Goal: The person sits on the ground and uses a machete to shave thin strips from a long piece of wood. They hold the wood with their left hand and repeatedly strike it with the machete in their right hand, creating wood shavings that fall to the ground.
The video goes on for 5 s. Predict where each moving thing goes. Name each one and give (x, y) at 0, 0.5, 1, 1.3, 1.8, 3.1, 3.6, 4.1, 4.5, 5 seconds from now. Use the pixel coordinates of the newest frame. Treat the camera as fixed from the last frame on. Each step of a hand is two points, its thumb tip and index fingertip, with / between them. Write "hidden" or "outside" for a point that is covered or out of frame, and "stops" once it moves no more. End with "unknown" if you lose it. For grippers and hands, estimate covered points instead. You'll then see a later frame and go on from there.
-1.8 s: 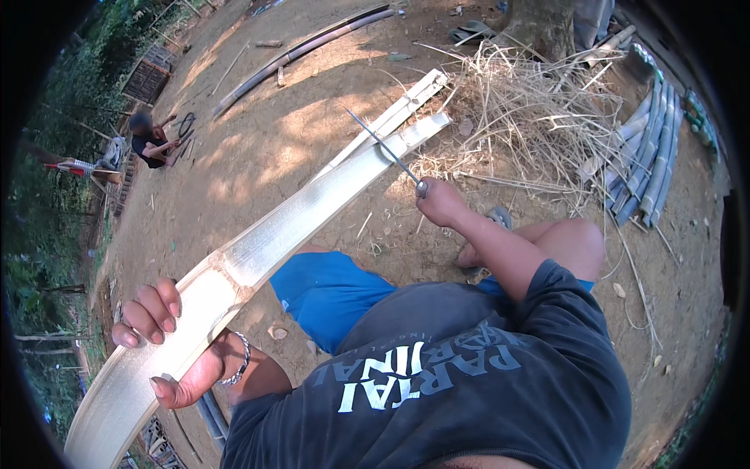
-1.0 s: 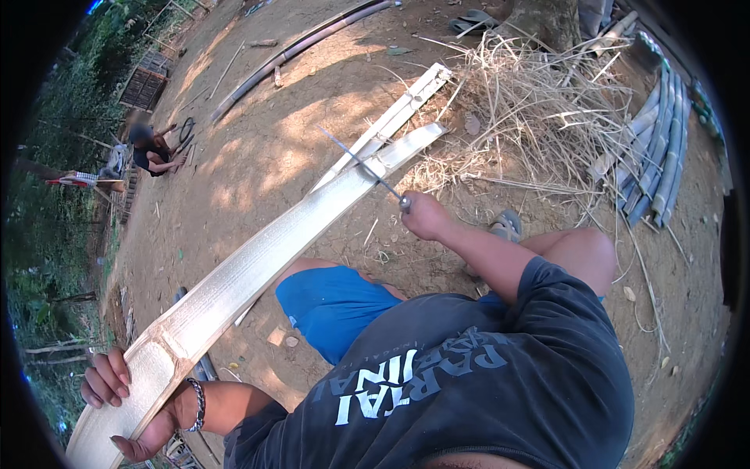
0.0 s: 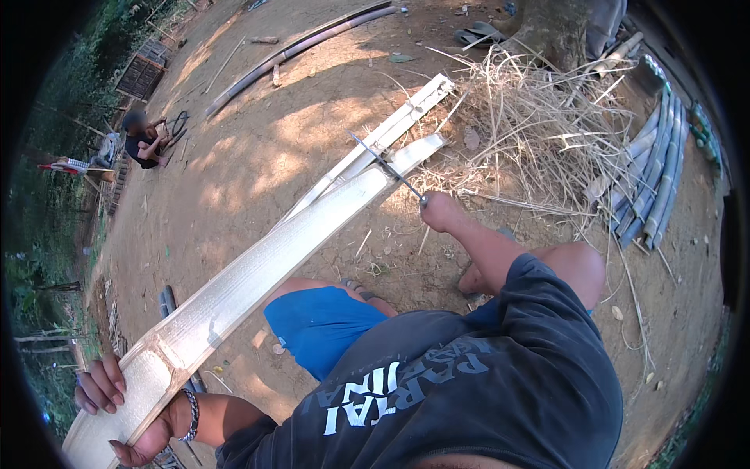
long split bamboo slat: (244, 285) (240, 283) (228, 266) (233, 258) (247, 234) (287, 166) (285, 164) (279, 175) (279, 179) (276, 196)
machete: (395, 174) (380, 177) (281, 241) (378, 183) (312, 209) (351, 170) (432, 165) (431, 164) (431, 165) (407, 171)
left hand: (126, 444)/(99, 410) (190, 345)/(187, 287) (95, 394)/(87, 332) (103, 388)/(94, 325) (91, 363)/(86, 303) unknown
right hand: (415, 216)/(414, 212) (411, 216)/(412, 211) (371, 272)/(367, 261) (411, 229)/(409, 223) (386, 242)/(386, 235) (414, 191)/(413, 186) (433, 194)/(432, 193) (441, 191)/(443, 193) (439, 193)/(442, 196) (434, 197)/(435, 198)

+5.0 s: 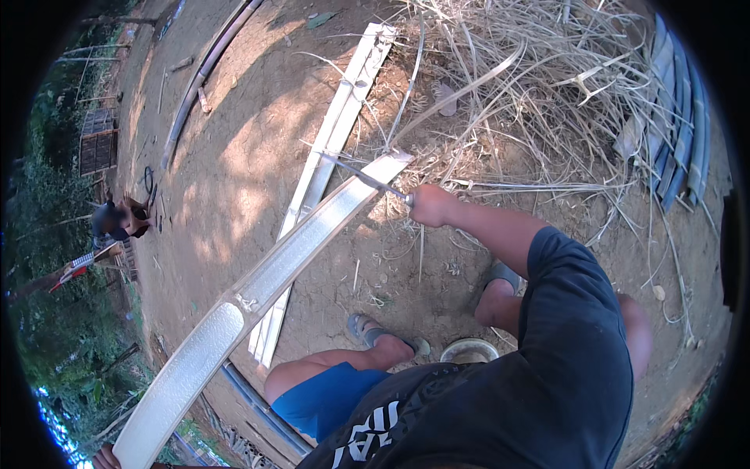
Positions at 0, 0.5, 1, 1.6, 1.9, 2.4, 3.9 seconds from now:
long split bamboo slat: (229, 319) (234, 325) (181, 421) (219, 439) outside outside outside
machete: (375, 183) (426, 166) (432, 231) (437, 229) (337, 277) (320, 338) (331, 262)
right hand: (420, 210)/(422, 206) (432, 201)/(433, 201) (424, 259)/(426, 262) (426, 264)/(432, 268) (357, 327)/(375, 315) (368, 383)/(374, 361) (395, 310)/(395, 294)

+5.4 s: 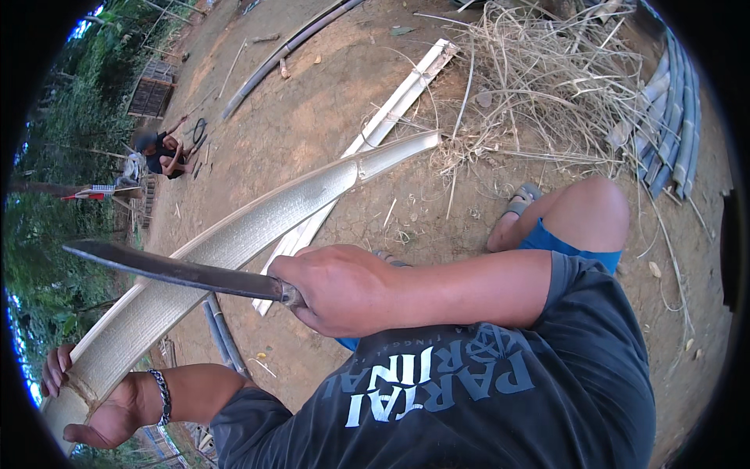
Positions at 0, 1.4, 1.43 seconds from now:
long split bamboo slat: (229, 240) (249, 281) (251, 281)
machete: (199, 277) (394, 168) (386, 170)
left hand: (76, 432)/(50, 391) outside/(93, 441) outside/(94, 441)
right hand: (307, 290)/(305, 274) (418, 218)/(418, 211) (415, 217)/(415, 210)

